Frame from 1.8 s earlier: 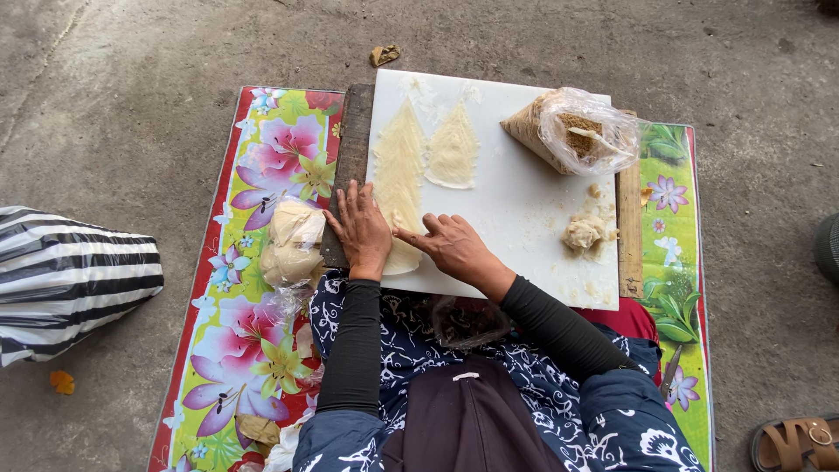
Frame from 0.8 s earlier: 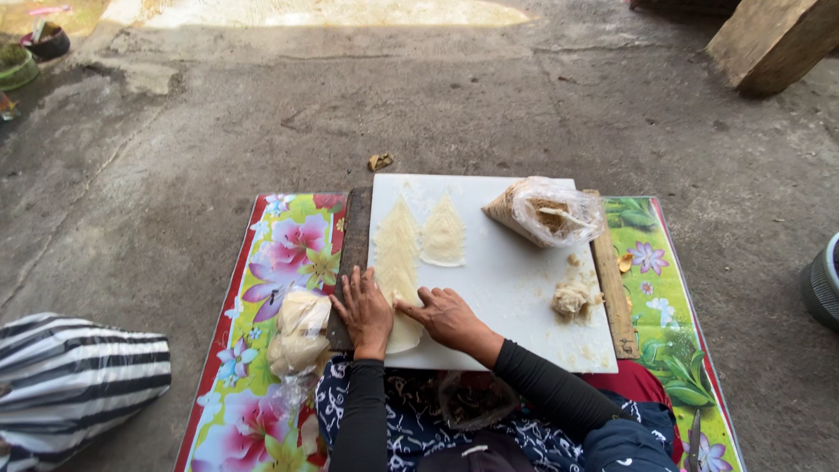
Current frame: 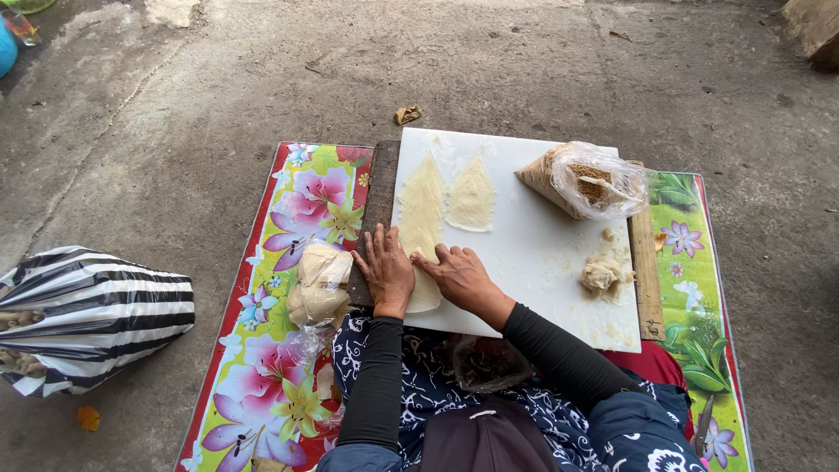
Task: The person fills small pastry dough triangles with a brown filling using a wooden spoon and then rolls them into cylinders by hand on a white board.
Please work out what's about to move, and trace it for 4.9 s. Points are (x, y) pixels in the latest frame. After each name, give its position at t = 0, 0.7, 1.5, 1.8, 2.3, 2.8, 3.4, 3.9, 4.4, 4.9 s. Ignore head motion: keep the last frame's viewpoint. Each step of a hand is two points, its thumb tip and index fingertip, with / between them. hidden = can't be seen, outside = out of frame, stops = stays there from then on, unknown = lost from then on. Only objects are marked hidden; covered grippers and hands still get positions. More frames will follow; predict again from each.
left hand: (400, 246)/(393, 227) (404, 245)/(396, 225) (413, 245)/(402, 242) (407, 243)/(401, 244) (408, 195)/(405, 179) (406, 203)/(406, 188) (407, 203)/(408, 190) (407, 201)/(409, 195) stops
right hand: (439, 269)/(414, 254) (445, 229)/(411, 224) (443, 226)/(416, 218) (443, 225)/(417, 217) (443, 221)/(416, 218) (446, 210)/(414, 206) (442, 189)/(418, 182) (436, 181)/(428, 172) (424, 198)/(424, 163) (427, 211)/(421, 179)

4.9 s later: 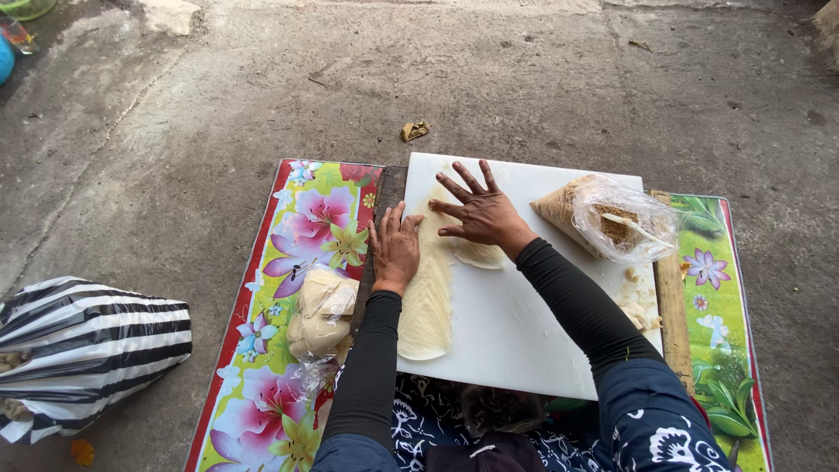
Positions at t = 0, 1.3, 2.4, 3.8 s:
white cutting board: (526, 270) (526, 270) (497, 279) (519, 260)
left hand: (416, 227)/(419, 219) (417, 227)/(420, 219) (369, 226)/(369, 219) unknown
right hand: (439, 237)/(432, 202) (437, 232)/(441, 182) (648, 369)/(658, 341) (648, 384)/(666, 370)

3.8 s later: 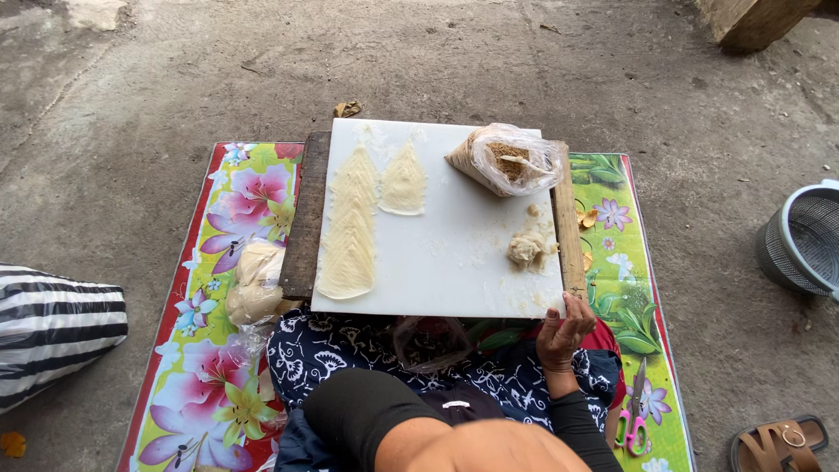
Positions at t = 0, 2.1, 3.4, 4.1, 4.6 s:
small pastry dough triangle: (402, 186) (402, 186) (461, 183) (422, 249) (429, 268)
right hand: (552, 309)/(566, 296) (520, 207)/(531, 185) (469, 178)/(477, 162) (423, 278)/(410, 255) (521, 196)/(527, 178)

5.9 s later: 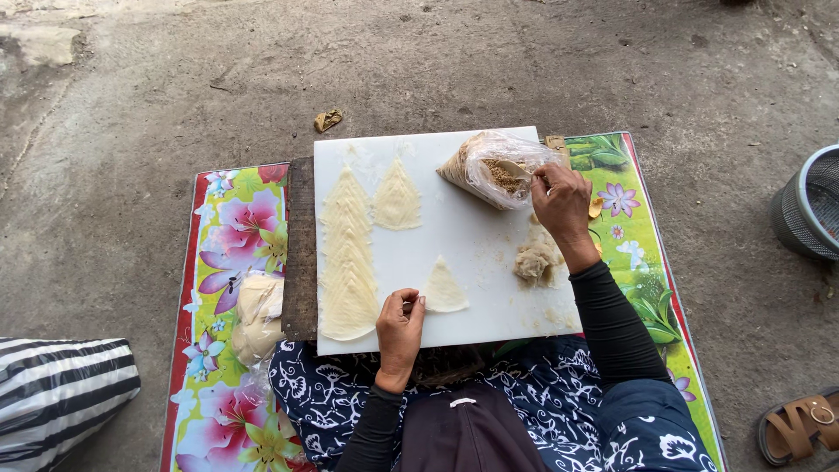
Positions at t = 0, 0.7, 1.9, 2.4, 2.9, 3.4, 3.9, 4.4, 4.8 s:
small wooden spoon: (520, 172) (493, 230) (478, 259) (511, 176) stops
right hand: (537, 178)/(537, 177) (517, 233)/(514, 234) (496, 268)/(499, 266) (522, 183)/(526, 171) (647, 225)/(603, 196) (655, 295)/(626, 268) (641, 301)/(633, 283) (642, 320)/(661, 308) (470, 319)/(474, 302)

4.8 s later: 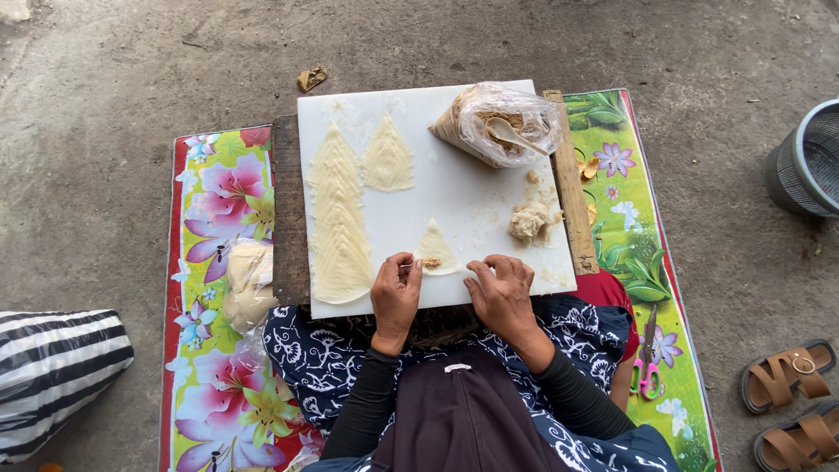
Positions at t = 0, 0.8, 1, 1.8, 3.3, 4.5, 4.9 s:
left hand: (418, 262)/(410, 256) (427, 266)/(423, 255) (427, 264)/(422, 252) (430, 266)/(422, 252) (420, 263)/(412, 247) (432, 265)/(430, 254) (430, 264)/(430, 252)
right hand: (468, 281)/(472, 264) (453, 267)/(447, 256) (451, 267)/(446, 257) (534, 261)/(560, 223) (570, 197)/(591, 160) (447, 267)/(444, 259) (448, 270)/(440, 257)

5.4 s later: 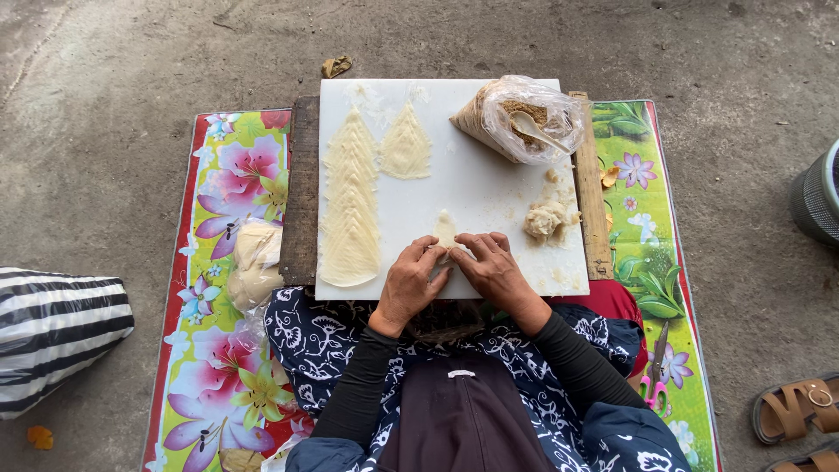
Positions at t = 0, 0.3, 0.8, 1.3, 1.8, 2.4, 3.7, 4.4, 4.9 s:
left hand: (448, 269)/(443, 249) (447, 258)/(444, 247) (442, 260)/(443, 250) (440, 252)/(439, 244) (442, 259)/(442, 251) (443, 250)/(438, 244) (446, 255)/(438, 252) (419, 236)/(418, 223) (419, 237)/(416, 222)
right hand: (461, 260)/(452, 248) (453, 266)/(452, 249) (454, 264)/(452, 251) (453, 256)/(453, 248) (451, 259)/(452, 251) (447, 252)/(451, 247) (454, 255)/(456, 250) (433, 248)/(448, 207) (450, 235)/(453, 210)

